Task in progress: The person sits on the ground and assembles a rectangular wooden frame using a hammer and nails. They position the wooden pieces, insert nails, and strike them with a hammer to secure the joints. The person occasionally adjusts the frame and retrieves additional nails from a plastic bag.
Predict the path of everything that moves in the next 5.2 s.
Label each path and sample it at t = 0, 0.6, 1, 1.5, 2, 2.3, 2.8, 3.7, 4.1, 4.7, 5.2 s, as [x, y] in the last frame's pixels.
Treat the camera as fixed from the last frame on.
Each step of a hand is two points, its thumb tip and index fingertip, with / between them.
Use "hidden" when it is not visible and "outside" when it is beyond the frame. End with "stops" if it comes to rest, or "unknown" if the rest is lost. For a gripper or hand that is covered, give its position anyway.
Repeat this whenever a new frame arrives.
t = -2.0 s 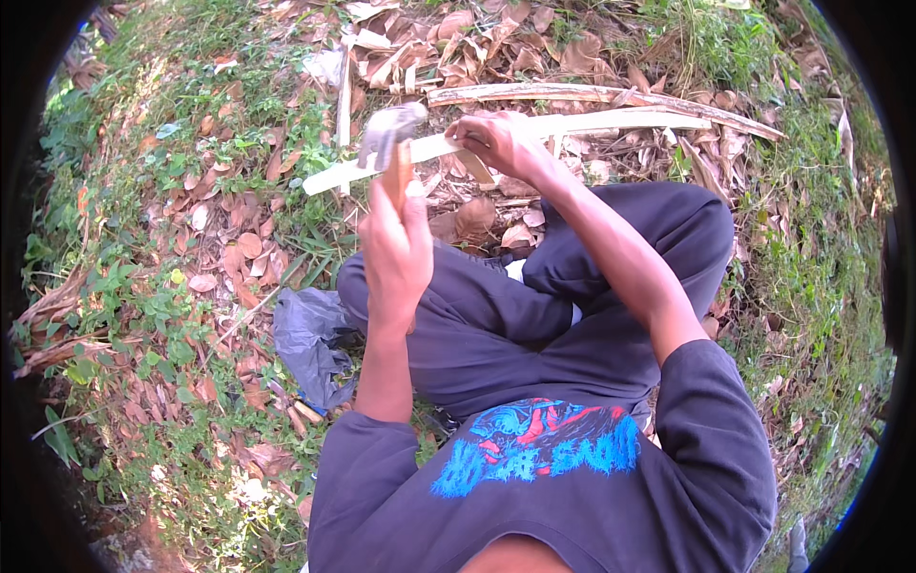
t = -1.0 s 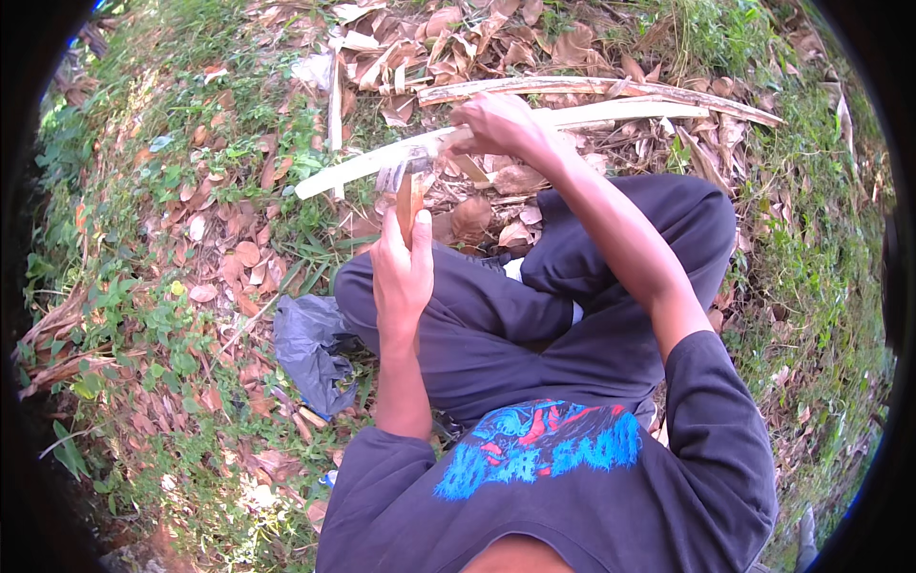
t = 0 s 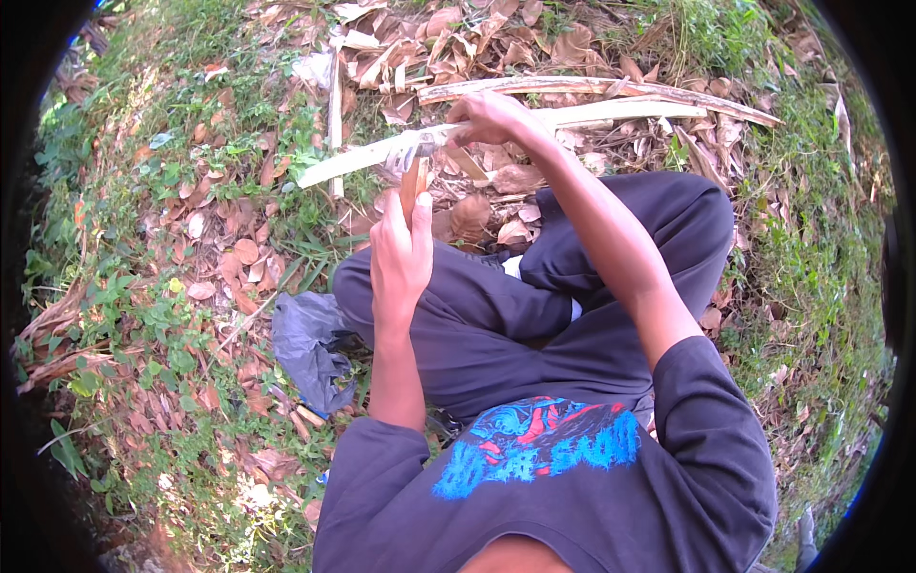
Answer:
claw hammer with wooden handle: [414, 180] [423, 168] [406, 166] [368, 156] [402, 174] [418, 171] [412, 168] [424, 173] [404, 170] [408, 181] [404, 175]
left hand: [426, 193]/[415, 198] [426, 187]/[407, 177] [418, 185]/[400, 175] [378, 171]/[379, 182] [412, 184]/[404, 186] [426, 185]/[411, 180] [425, 180]/[407, 177] [426, 181]/[416, 190] [405, 185]/[400, 191] [416, 196]/[408, 194] [411, 193]/[405, 196]

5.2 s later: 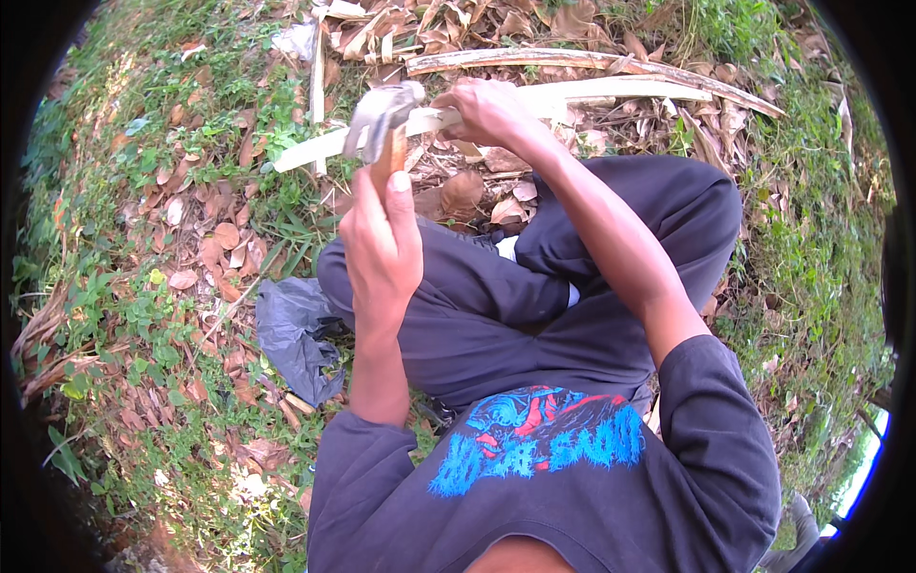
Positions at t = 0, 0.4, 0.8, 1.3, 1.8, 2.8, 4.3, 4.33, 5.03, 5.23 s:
claw hammer with wooden handle: [389, 155] [390, 177] [369, 168] [383, 161] [405, 156] [394, 162] [351, 144] [350, 144] [369, 129] [394, 133]
left hand: [398, 176]/[390, 178] [398, 192]/[393, 199] [373, 187]/[378, 201] [388, 182]/[389, 196] [410, 175]/[396, 176] [402, 181]/[379, 179] [372, 165]/[373, 170] [365, 164]/[371, 169] [391, 150]/[381, 153] [404, 151]/[389, 156]
right hand: [441, 140]/[438, 106] [442, 133]/[431, 106] [437, 130]/[425, 99] [436, 125]/[422, 107] stops

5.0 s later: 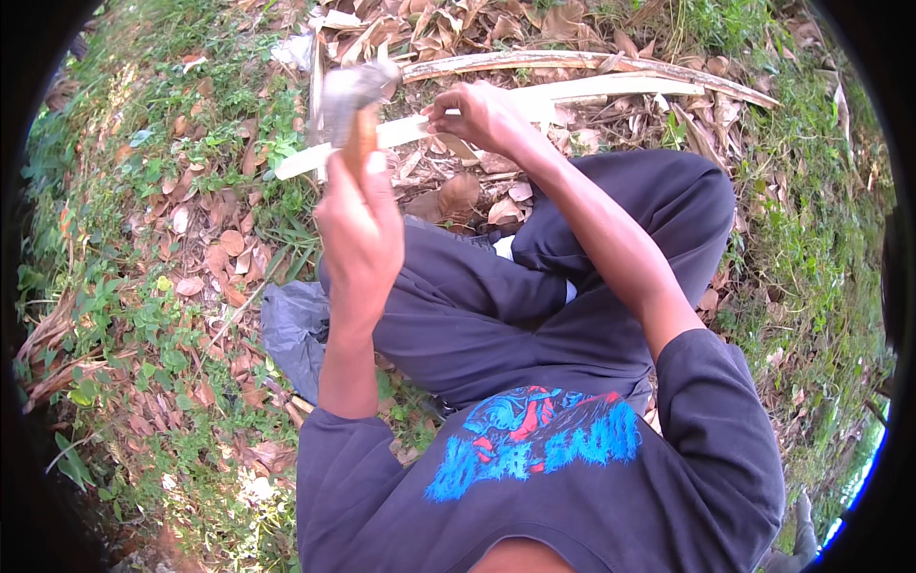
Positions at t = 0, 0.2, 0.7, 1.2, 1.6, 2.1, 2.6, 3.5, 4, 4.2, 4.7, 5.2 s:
claw hammer with wooden handle: [361, 136] [385, 140] [388, 147] [373, 135] [348, 140] [303, 195] [309, 309] [337, 251] stops
wooden frame of a long pale slat with short crosspieces: [530, 97] [529, 95] [525, 98] [531, 93] [531, 98] [534, 97] [442, 96] [448, 106] [446, 108] [449, 106] [451, 113] [509, 83]
left hand: [382, 155]/[374, 159] [395, 156]/[382, 162] [396, 168]/[386, 165] [384, 159]/[365, 152] [376, 165]/[365, 157] [308, 207]/[311, 222] [322, 229]/[308, 232] [473, 125]/[459, 99] [476, 128]/[462, 103] [475, 128]/[468, 102] [455, 163]/[444, 137] [416, 135]/[403, 116]
right hand: [430, 129]/[433, 118] [429, 124]/[435, 114] [429, 129]/[431, 120] [429, 123]/[434, 115] [431, 127]/[435, 120] [435, 122]/[430, 98] [455, 109]/[437, 86] [467, 110]/[454, 93] [459, 119]/[450, 97] [460, 115]/[450, 95] [460, 123]/[447, 100] [427, 131]/[427, 110]

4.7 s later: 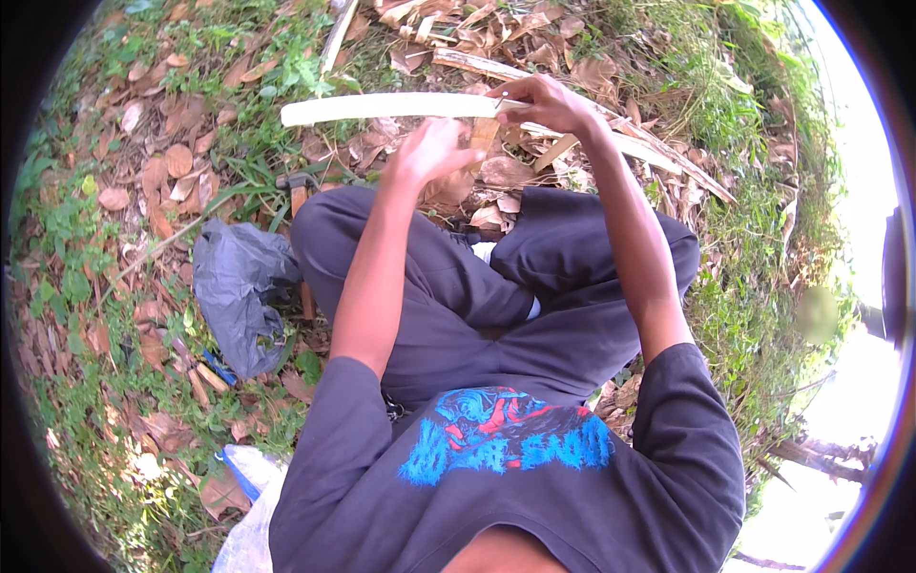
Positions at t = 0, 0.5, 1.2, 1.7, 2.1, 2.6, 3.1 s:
wooden frame of a long pale slat with short crosspieces: [490, 107] [544, 105] [556, 105] [511, 108] [509, 120] [520, 117] [531, 95]
left hand: [470, 154]/[464, 127] [457, 112]/[444, 90] [471, 100]/[461, 83] [488, 115]/[481, 95] [493, 120]/[485, 107] [480, 120]/[468, 109] [436, 89]/[432, 81]
right hand: [497, 120]/[489, 94] [451, 114]/[456, 94] [659, 270]/[680, 266] [353, 351]/[341, 327] [262, 328]/[255, 289] [275, 301]/[295, 246] [363, 268]/[373, 192]

